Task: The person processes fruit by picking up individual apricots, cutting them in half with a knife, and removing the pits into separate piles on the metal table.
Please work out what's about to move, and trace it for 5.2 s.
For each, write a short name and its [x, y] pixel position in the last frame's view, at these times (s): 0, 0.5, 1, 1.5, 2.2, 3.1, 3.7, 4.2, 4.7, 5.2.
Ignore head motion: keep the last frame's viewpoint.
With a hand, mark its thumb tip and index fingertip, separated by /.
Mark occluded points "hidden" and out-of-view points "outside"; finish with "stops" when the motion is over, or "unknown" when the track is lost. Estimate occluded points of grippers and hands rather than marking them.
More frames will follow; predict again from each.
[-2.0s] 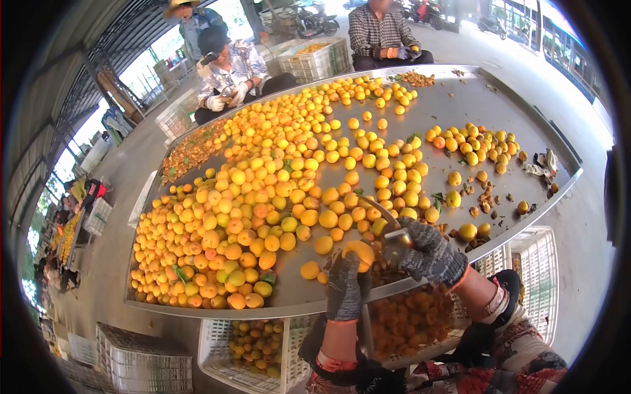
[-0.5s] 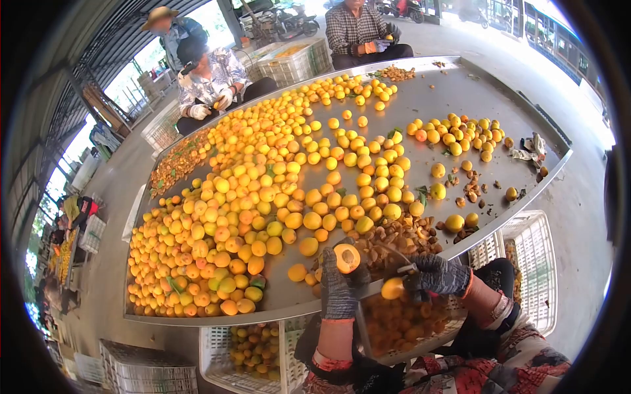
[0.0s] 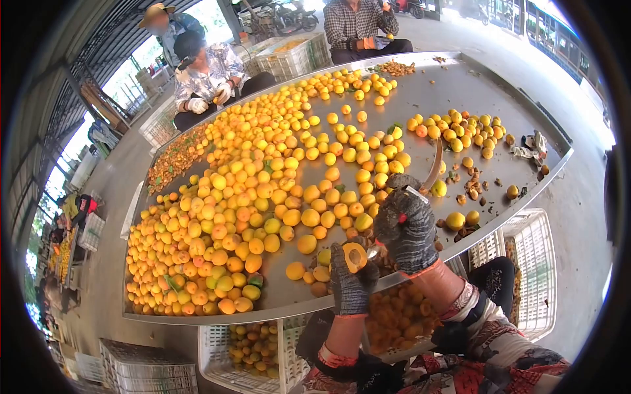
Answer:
curved knife: [424, 189] [417, 198] [382, 215] [369, 223] [371, 241] [293, 154] [293, 206] [326, 232] [331, 255] [339, 246]
yellow-orange apricot: hidden hidden hidden hidden hidden hidden [288, 224] [293, 247] [308, 253] [322, 254]
left hand: [335, 246]/[352, 241] [351, 258]/[348, 248] [346, 245]/[348, 241] [335, 242]/[350, 240] [348, 245]/[359, 242] [310, 249]/[324, 243] [287, 240]/[278, 230] [287, 257]/[288, 236] [314, 266]/[299, 243] [327, 258]/[310, 242]
right hand: [404, 197]/[394, 196] [392, 202]/[387, 196] [351, 233]/[352, 216] [361, 232]/[357, 220] [371, 261]/[362, 245] [292, 166]/[295, 157] [293, 217]/[289, 209] [337, 253]/[328, 237] [339, 275]/[337, 258] [353, 274]/[341, 247]

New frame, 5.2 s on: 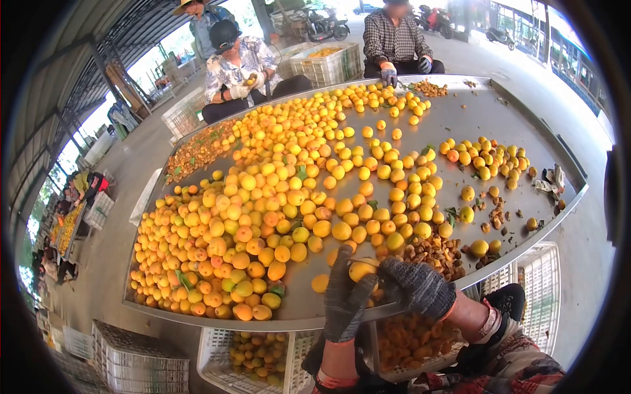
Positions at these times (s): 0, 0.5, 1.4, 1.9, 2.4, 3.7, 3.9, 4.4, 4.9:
curved knife: [379, 264] [379, 265] [377, 270] [378, 272] [378, 277] [404, 277] [411, 269] [395, 278] [464, 252]
yellow-orange apricot: [363, 271] [361, 263] [363, 267] [366, 269] [371, 266] [362, 268] [387, 281] [383, 279] [411, 296]
left hand: [369, 276]/[351, 258] [355, 267]/[358, 257] [364, 268]/[357, 262] [369, 268]/[366, 266] [367, 267]/[369, 266] [362, 269]/[365, 265] [378, 279]/[377, 270] [365, 269]/[379, 263] [398, 289]/[400, 279]
right hand: [388, 293]/[380, 265] [385, 288]/[382, 266] [378, 296]/[382, 281] [381, 297]/[383, 281] [385, 295]/[387, 277] [405, 294]/[397, 275] [409, 295]/[402, 255] [383, 297]/[387, 262] [447, 266]/[443, 238]

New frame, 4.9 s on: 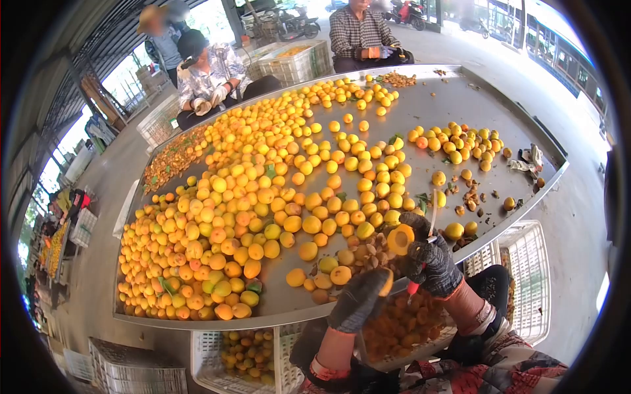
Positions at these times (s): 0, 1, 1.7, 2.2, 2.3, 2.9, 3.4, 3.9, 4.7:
curved knife: [431, 234] [436, 213] [429, 223] [408, 210] [399, 220] [384, 248] [404, 252] [416, 254] [359, 210]
yellow-orange apricot: [384, 283] [359, 266] [366, 265] [364, 267] [363, 268] [359, 259] [346, 256] [386, 279] hidden
blushed orange apricot: [357, 217] [357, 217] [357, 217] [357, 217] [357, 217] [357, 217] [357, 217] [357, 217] [346, 241]
left hand: [368, 277]/[371, 268] [348, 259]/[354, 249] [351, 262]/[354, 252] [358, 261]/[355, 253] [358, 262]/[347, 252] [352, 251]/[358, 243] [336, 255]/[336, 239] [377, 271]/[379, 257] [347, 258]/[351, 250]
right hand: [413, 249]/[408, 223] [412, 220]/[412, 218] [395, 221]/[397, 207] [380, 226]/[381, 214] [369, 239]/[367, 218] [372, 260]/[369, 242] [385, 267]/[385, 244] [405, 263]/[401, 253] [354, 226]/[358, 214]

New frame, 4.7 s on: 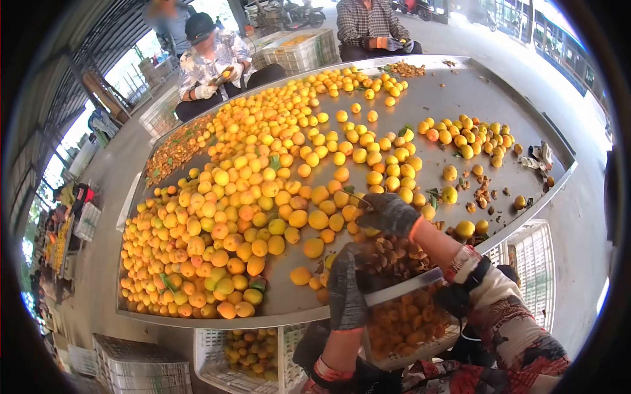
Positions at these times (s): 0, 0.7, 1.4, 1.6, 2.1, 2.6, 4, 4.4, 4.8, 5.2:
curved knife: [369, 206] [374, 268] [368, 261] [378, 253] [373, 251] [386, 263] [384, 265] [379, 266] [379, 262] [377, 268]
blushed orange apricot: [355, 238] [342, 260] [351, 262] [358, 256] [358, 254] [364, 259] [367, 256] [365, 258] [366, 260] [364, 255]
left hand: [356, 259]/[359, 250] [348, 262]/[344, 248] [331, 264]/[340, 255] [351, 265]/[346, 256] [357, 260]/[353, 246] [369, 269]/[359, 249] [360, 264]/[365, 254] [364, 260]/[360, 249] [371, 262]/[371, 257] [356, 259]/[361, 253]
right hand: [363, 223]/[367, 209] [384, 289]/[379, 267] [376, 281]/[371, 262] [385, 277]/[378, 260] [381, 277]/[378, 255] [391, 292]/[384, 264] [388, 287]/[386, 255] [386, 294]/[378, 260] [388, 294]/[374, 276] [384, 292]/[378, 266]

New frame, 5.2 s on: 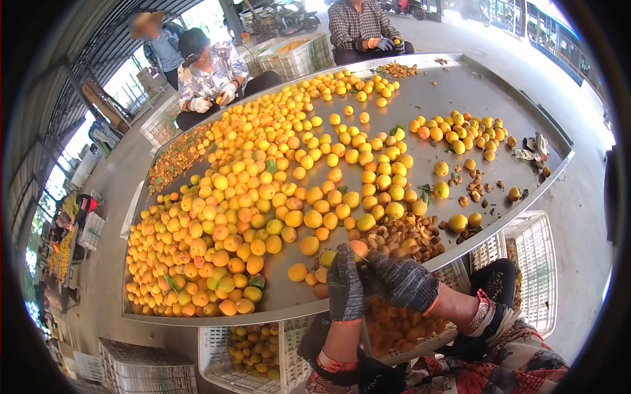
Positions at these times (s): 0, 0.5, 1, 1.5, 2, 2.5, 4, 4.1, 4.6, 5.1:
curved knife: [367, 261] [374, 253] [369, 256] [374, 258] [390, 244] [378, 257] [425, 193] [414, 211] [368, 252] [380, 248]
blushed orange apricot: [356, 250] [358, 247] [356, 251] [358, 252] [365, 258] [367, 260] [368, 259] [366, 259] hidden hidden
left hand: [346, 253]/[352, 248] [356, 251]/[357, 242] [349, 253]/[350, 248] [359, 255]/[359, 250] [353, 262]/[356, 252] [347, 249]/[356, 243] [355, 252]/[360, 244] [363, 251]/[359, 241] [344, 245]/[357, 243] [346, 241]/[360, 240]
right hand: [375, 284]/[367, 259] [377, 280]/[360, 264] [374, 278]/[368, 254] [374, 288]/[362, 271] [385, 279]/[378, 240] [365, 275]/[366, 249] [400, 196]/[392, 183] [376, 223]/[373, 201] [369, 263]/[358, 237] [374, 266]/[368, 249]

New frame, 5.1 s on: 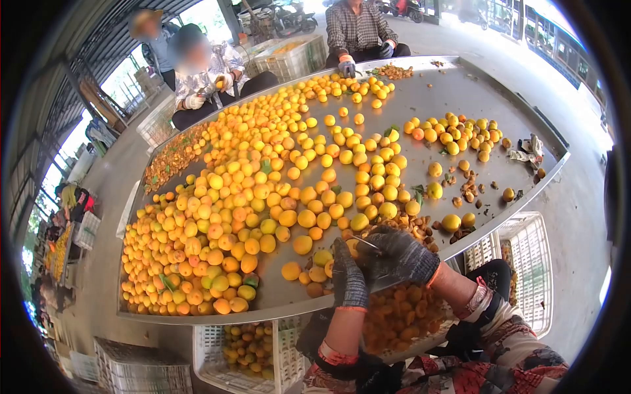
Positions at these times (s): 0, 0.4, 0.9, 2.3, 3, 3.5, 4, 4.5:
curved knife: [373, 246] [372, 246] [423, 207] [335, 195] [384, 199] [391, 220] [358, 253] [364, 245]
yellow-orange apricot: [370, 212] [370, 212] [370, 212] hidden [313, 248] [327, 247] [334, 246] [349, 247]
left hand: [339, 240]/[353, 240] [351, 241]/[350, 236] [353, 237]/[337, 224] [325, 251]/[333, 245] [302, 255]/[310, 241] [315, 255]/[323, 236] [320, 253]/[333, 237] [341, 252]/[344, 238]
right hand: [367, 265]/[360, 248] [371, 257]/[367, 244] [413, 216]/[410, 207] [338, 215]/[341, 200] [373, 217]/[371, 205] [390, 240]/[386, 214] [360, 271]/[354, 248] [377, 274]/[364, 254]

